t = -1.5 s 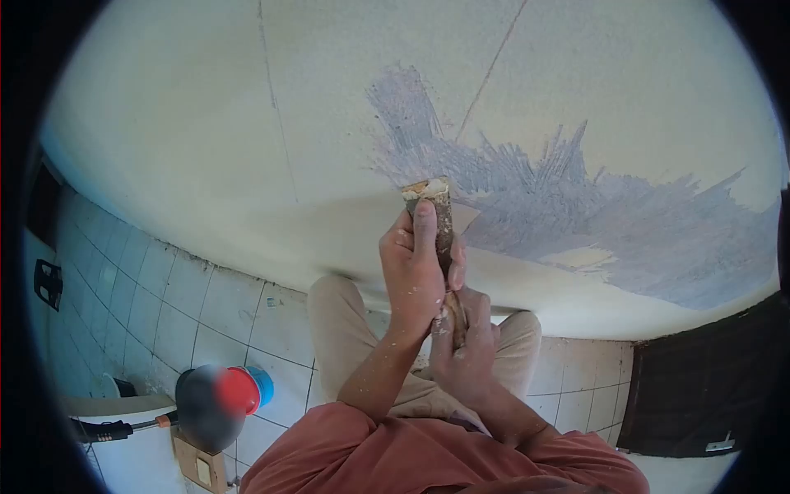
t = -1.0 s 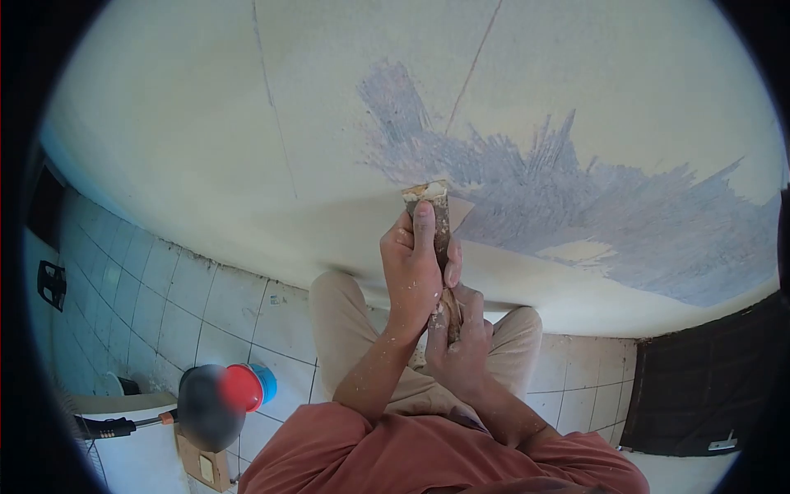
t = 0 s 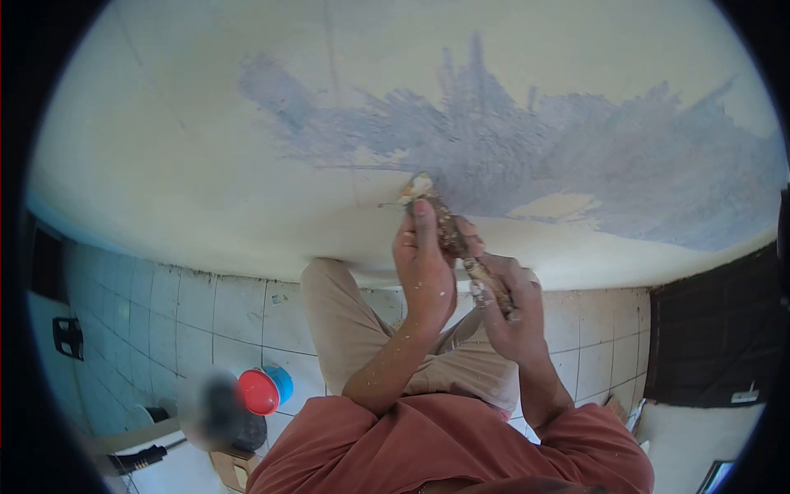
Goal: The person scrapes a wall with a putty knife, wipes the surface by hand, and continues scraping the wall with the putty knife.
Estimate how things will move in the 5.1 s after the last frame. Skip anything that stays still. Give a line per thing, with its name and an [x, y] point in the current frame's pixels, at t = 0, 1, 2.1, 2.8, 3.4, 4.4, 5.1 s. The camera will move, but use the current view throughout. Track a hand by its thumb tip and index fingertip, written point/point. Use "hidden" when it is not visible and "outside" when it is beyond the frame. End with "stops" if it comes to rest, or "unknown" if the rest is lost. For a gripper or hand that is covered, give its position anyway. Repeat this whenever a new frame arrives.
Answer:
paint-crusted putty knife: [444, 224] [546, 242] [545, 240] [594, 227] [553, 235] [539, 237] [543, 237]
left hand: [419, 204]/[449, 219] [540, 256]/[534, 254] [537, 244]/[533, 253] [584, 231]/[572, 247] [542, 239]/[533, 251] [536, 238]/[526, 252] [542, 234]/[531, 245]
right hand: [481, 290]/[481, 258] [544, 247]/[528, 251] [547, 246]/[533, 244] [592, 234]/[578, 231] [553, 242]/[539, 240] [539, 242]/[523, 242] [544, 240]/[528, 241]

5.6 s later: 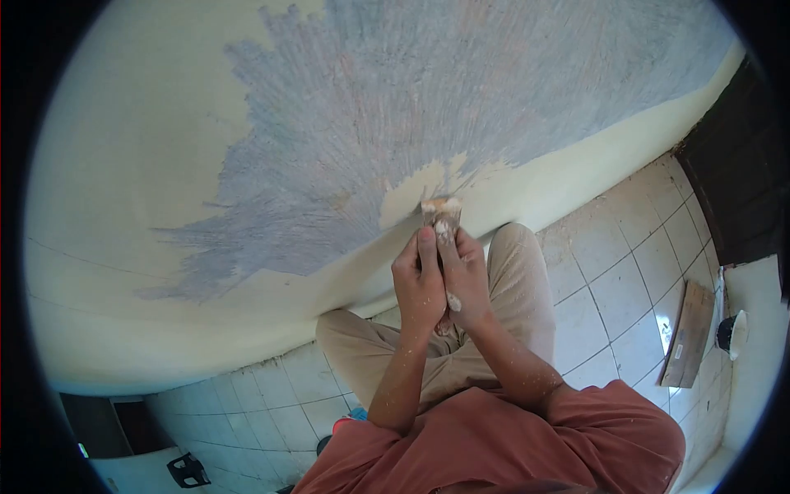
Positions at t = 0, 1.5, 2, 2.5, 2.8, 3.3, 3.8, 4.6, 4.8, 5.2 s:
paint-crusted putty knife: [442, 219] [430, 232] [428, 230] [426, 229] [428, 221] [423, 228] [424, 232] [421, 227] [419, 227] [417, 232]
left hand: [424, 228]/[438, 237] [411, 234]/[429, 244] [410, 229]/[425, 236] [408, 236]/[429, 241] [407, 228]/[425, 231] [403, 230]/[424, 237] [405, 234]/[425, 240] [400, 233]/[421, 243] stops
right hand: [442, 220]/[426, 232] [428, 238]/[416, 244] [426, 232]/[413, 237] [426, 237]/[412, 242] [427, 230]/[416, 233] [420, 236]/[409, 247] [422, 237]/[412, 242] [418, 239]/[408, 247] [415, 239]/[405, 246] [415, 236]/[402, 239]

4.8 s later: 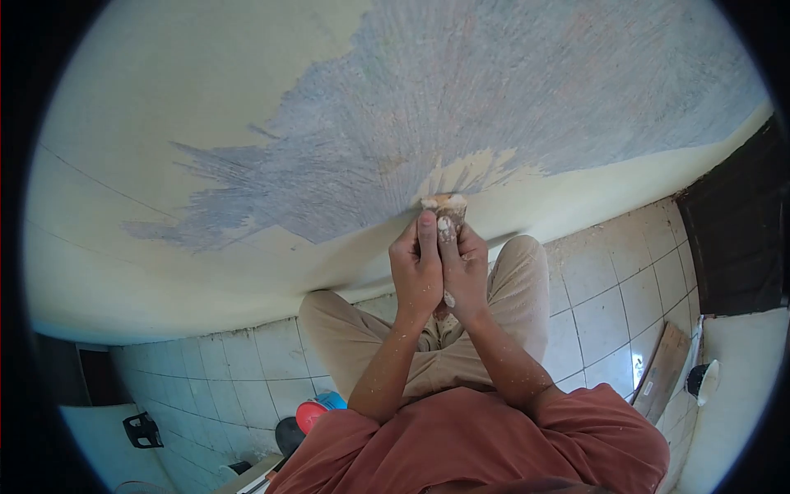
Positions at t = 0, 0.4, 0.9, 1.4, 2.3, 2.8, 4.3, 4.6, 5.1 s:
left hand: [427, 216]/[443, 230] [424, 216]/[442, 226] [430, 204]/[446, 211] [425, 213]/[442, 228] [415, 221]/[432, 231] [416, 222]/[430, 226] [423, 224]/[437, 235] [430, 212]/[445, 227] [424, 223]/[437, 231]

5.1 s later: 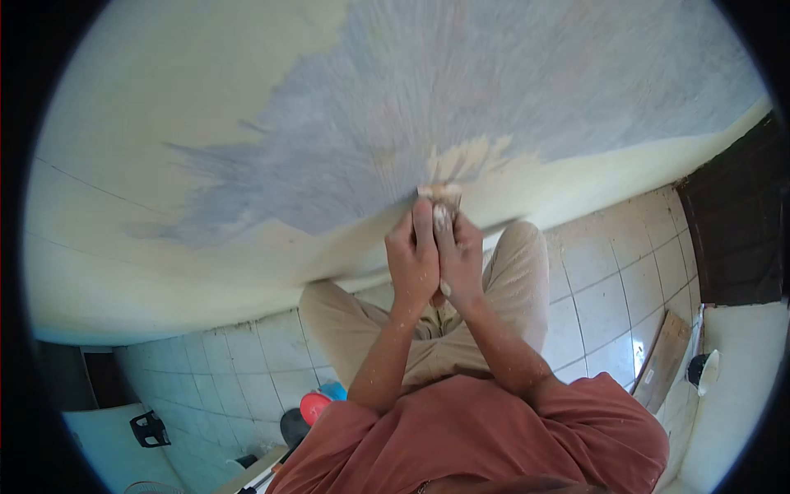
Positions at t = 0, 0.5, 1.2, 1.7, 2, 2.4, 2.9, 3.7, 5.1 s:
paint-crusted putty knife: [442, 204] [451, 199] [458, 194] [457, 193] [457, 191] [464, 180] [461, 192] [462, 198] [472, 184]
left hand: [422, 210]/[436, 218] [431, 194]/[440, 209] [438, 195]/[446, 211] [437, 184]/[446, 201] [437, 176]/[447, 193] [443, 181]/[453, 190] [444, 179]/[450, 197] [446, 185]/[451, 203] [454, 185]/[460, 198]
right hand: [438, 218]/[424, 222] [449, 206]/[431, 213] [455, 204]/[436, 215] [451, 201]/[431, 200] [453, 195]/[435, 203] [457, 197]/[437, 206] [456, 205]/[439, 212] [462, 198]/[438, 206] [468, 198]/[447, 209]

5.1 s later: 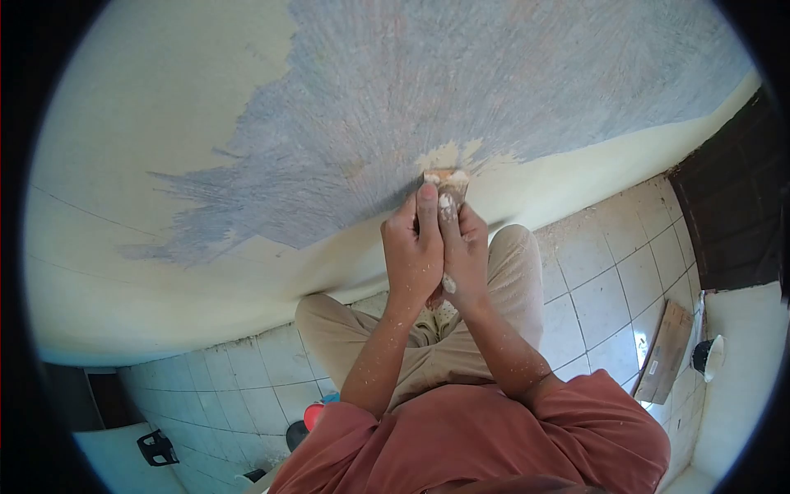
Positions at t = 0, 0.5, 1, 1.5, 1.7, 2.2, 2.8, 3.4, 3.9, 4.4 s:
paint-crusted putty knife: [448, 190] [451, 202] [447, 199] [451, 195] [450, 197] [448, 191] [446, 183] [490, 286] [498, 290] [521, 280]
left hand: [429, 193]/[438, 205] [434, 194]/[441, 217] [429, 184]/[436, 200] [434, 186]/[439, 204] [434, 186]/[440, 201] [427, 182]/[432, 206] [426, 176]/[439, 195] [451, 266]/[447, 267] [468, 244]/[473, 198] [486, 215]/[505, 169]
right hand: [445, 204]/[425, 216] [447, 212]/[427, 213] [443, 203]/[426, 212] [446, 198]/[427, 206] [446, 199]/[428, 210] [443, 197]/[425, 209] [443, 199]/[428, 214] [485, 310]/[486, 280] [494, 302]/[497, 276] [522, 291]/[521, 272]

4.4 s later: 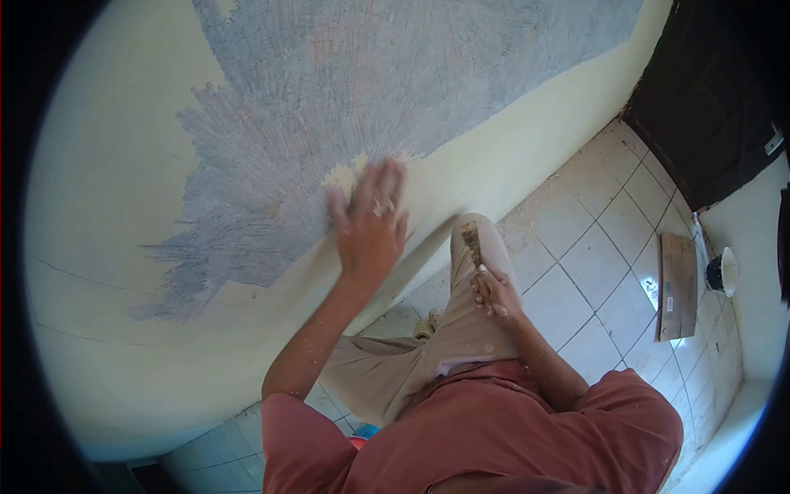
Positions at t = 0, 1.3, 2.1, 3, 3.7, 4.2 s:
paint-crusted putty knife: [478, 262] [438, 144] [405, 147] [383, 141] [376, 137] [448, 258]
left hand: [405, 213]/[401, 169] [436, 146]/[441, 146] [402, 151]/[408, 153] [381, 150]/[384, 149] [389, 157]/[415, 145] [329, 135]/[294, 84]
right hand: [479, 272]/[476, 255] [445, 193]/[442, 185] [420, 201]/[413, 194] [395, 207]/[388, 188] [403, 197]/[388, 155] [457, 280]/[448, 246]

